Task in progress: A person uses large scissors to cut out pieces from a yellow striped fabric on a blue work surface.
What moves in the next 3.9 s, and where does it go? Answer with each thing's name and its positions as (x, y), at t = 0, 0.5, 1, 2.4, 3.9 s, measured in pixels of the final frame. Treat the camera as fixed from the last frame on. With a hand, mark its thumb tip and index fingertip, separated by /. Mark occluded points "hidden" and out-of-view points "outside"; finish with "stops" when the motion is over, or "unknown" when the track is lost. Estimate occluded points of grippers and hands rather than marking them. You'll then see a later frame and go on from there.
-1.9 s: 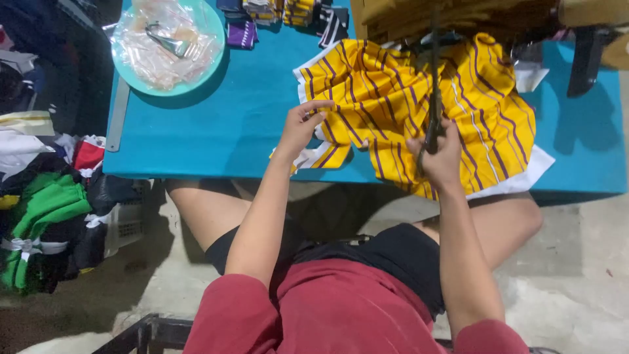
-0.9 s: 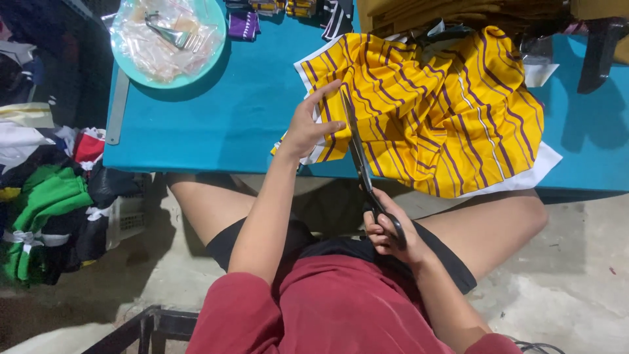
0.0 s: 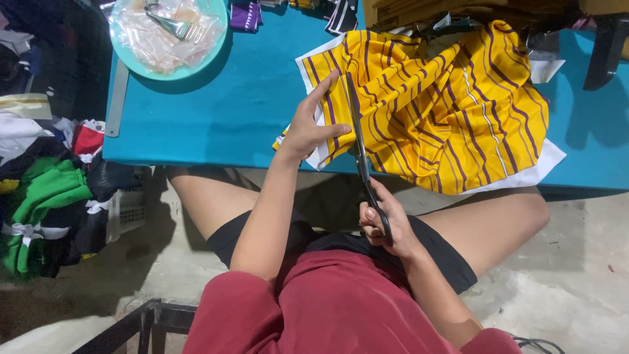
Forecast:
left hand: (353, 131)/(338, 76) (346, 114)/(338, 76) (349, 124)/(338, 74) stops

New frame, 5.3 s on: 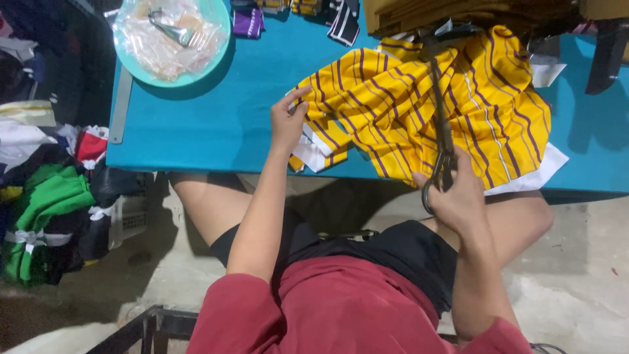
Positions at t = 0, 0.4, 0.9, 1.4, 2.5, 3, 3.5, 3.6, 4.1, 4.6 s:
large black scissors: (442, 128) (431, 79) (513, 71) (570, 98) (499, 118) (440, 95) (453, 85) (451, 85) (454, 84) (469, 86)
yellow striped fabric: (442, 110) (442, 109) (462, 119) (474, 127) (469, 124) (467, 125) (467, 124) stops
left hand: (304, 101)/(310, 84) (312, 108)/(313, 81) (374, 66)/(390, 29) (368, 102)/(373, 93) (380, 40)/(380, 21) (361, 111)/(345, 104) (357, 117)/(346, 119) (366, 109)/(356, 101) (356, 120)/(383, 112) (351, 121)/(378, 116)
right hand: (414, 176)/(449, 147) (416, 119)/(438, 88) (484, 125)/(518, 99) (507, 124)/(560, 112) (451, 126)/(482, 125) (429, 126)/(450, 109) (446, 115)/(468, 95) (445, 118)/(465, 98) (445, 119)/(466, 98) (439, 115)/(470, 104)

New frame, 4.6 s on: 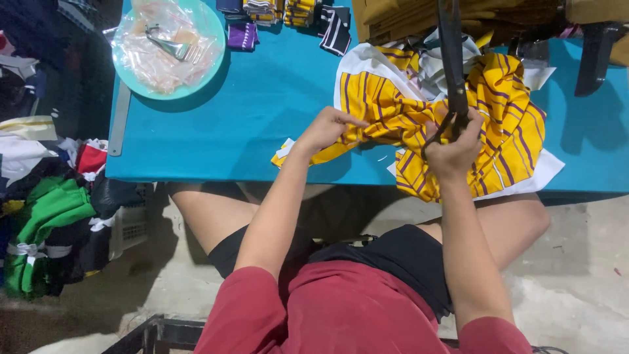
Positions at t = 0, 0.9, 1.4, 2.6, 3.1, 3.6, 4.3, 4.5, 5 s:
large black scissors: (456, 90) (379, 194) (375, 171) (372, 174) stops
left hand: (342, 127)/(369, 122) (363, 123)/(366, 85) (366, 131)/(362, 83) (367, 126)/(360, 86) (368, 137)/(359, 84) (367, 143)/(354, 86) (359, 123)/(355, 90) (363, 136)/(353, 85) (363, 144)/(346, 88)
right hand: (428, 119)/(458, 108) (388, 234)/(373, 208) (370, 219)/(366, 187) (361, 216)/(365, 188) stops

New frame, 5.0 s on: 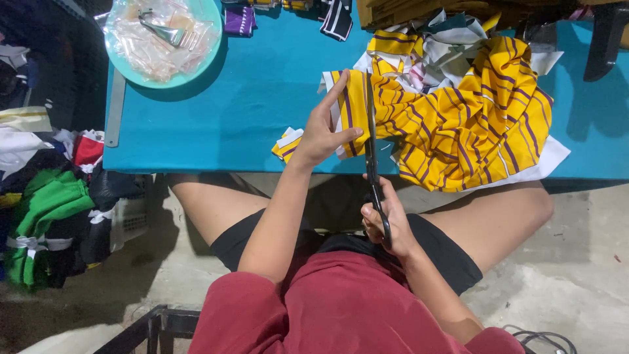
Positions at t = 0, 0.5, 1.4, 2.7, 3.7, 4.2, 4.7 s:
large black scissors: (372, 162) (372, 164) (428, 125) (475, 100) (443, 119) (401, 178) (389, 181)
left hand: (368, 133)/(350, 74) (367, 132)/(348, 74) (335, 110)/(336, 74) (348, 97)/(354, 70) (356, 88)/(368, 63) (364, 83)/(365, 52) (362, 87)/(360, 50)
right hand: (365, 207)/(365, 177) (362, 208)/(365, 176) (395, 168)/(426, 136) (434, 136)/(476, 112) (424, 161)/(426, 133) (421, 226)/(392, 183) (418, 239)/(384, 197)

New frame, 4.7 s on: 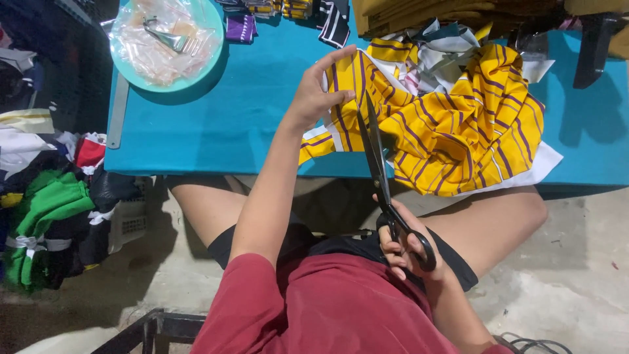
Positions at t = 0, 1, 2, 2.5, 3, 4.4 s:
large black scissors: (381, 183) (378, 179) (371, 166) stops
left hand: (356, 91)/(354, 56) (358, 107)/(354, 60) (367, 122)/(359, 69) (366, 124)/(358, 70) (358, 107)/(357, 72) (365, 125)/(355, 71)
right hand: (409, 239)/(377, 198) (406, 229)/(371, 193) (371, 217)/(361, 180) (366, 216)/(365, 179) (361, 219)/(366, 178) (374, 222)/(371, 174)

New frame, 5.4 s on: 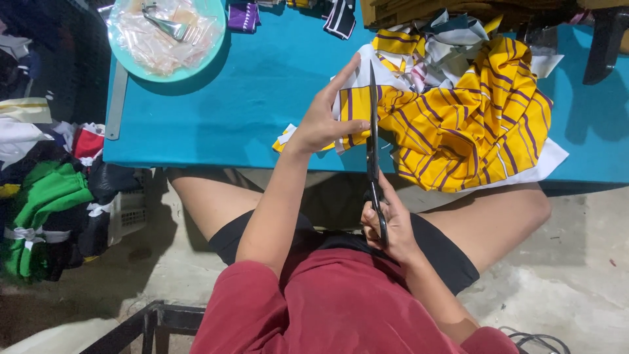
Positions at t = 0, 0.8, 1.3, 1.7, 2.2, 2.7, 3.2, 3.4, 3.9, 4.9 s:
large black scissors: (374, 157) (376, 153) (375, 150) (371, 147) (375, 141) (370, 134) (364, 127) (365, 124) (380, 104) (406, 108)
left hand: (370, 121)/(361, 64) (372, 116)/(361, 61) (369, 120)/(355, 59) (367, 122)/(353, 61) (370, 134)/(359, 73) (369, 142)/(349, 73) (363, 143)/(345, 77) (364, 147)/(348, 82) (355, 127)/(340, 70) (337, 115)/(340, 91)
right hand: (367, 211)/(378, 169) (367, 211)/(375, 165) (371, 209)/(373, 162) (362, 204)/(374, 161) (370, 199)/(373, 154) (358, 186)/(367, 151) (352, 177)/(359, 146) (359, 171)/(361, 141) (368, 149)/(386, 111) (412, 144)/(433, 110)

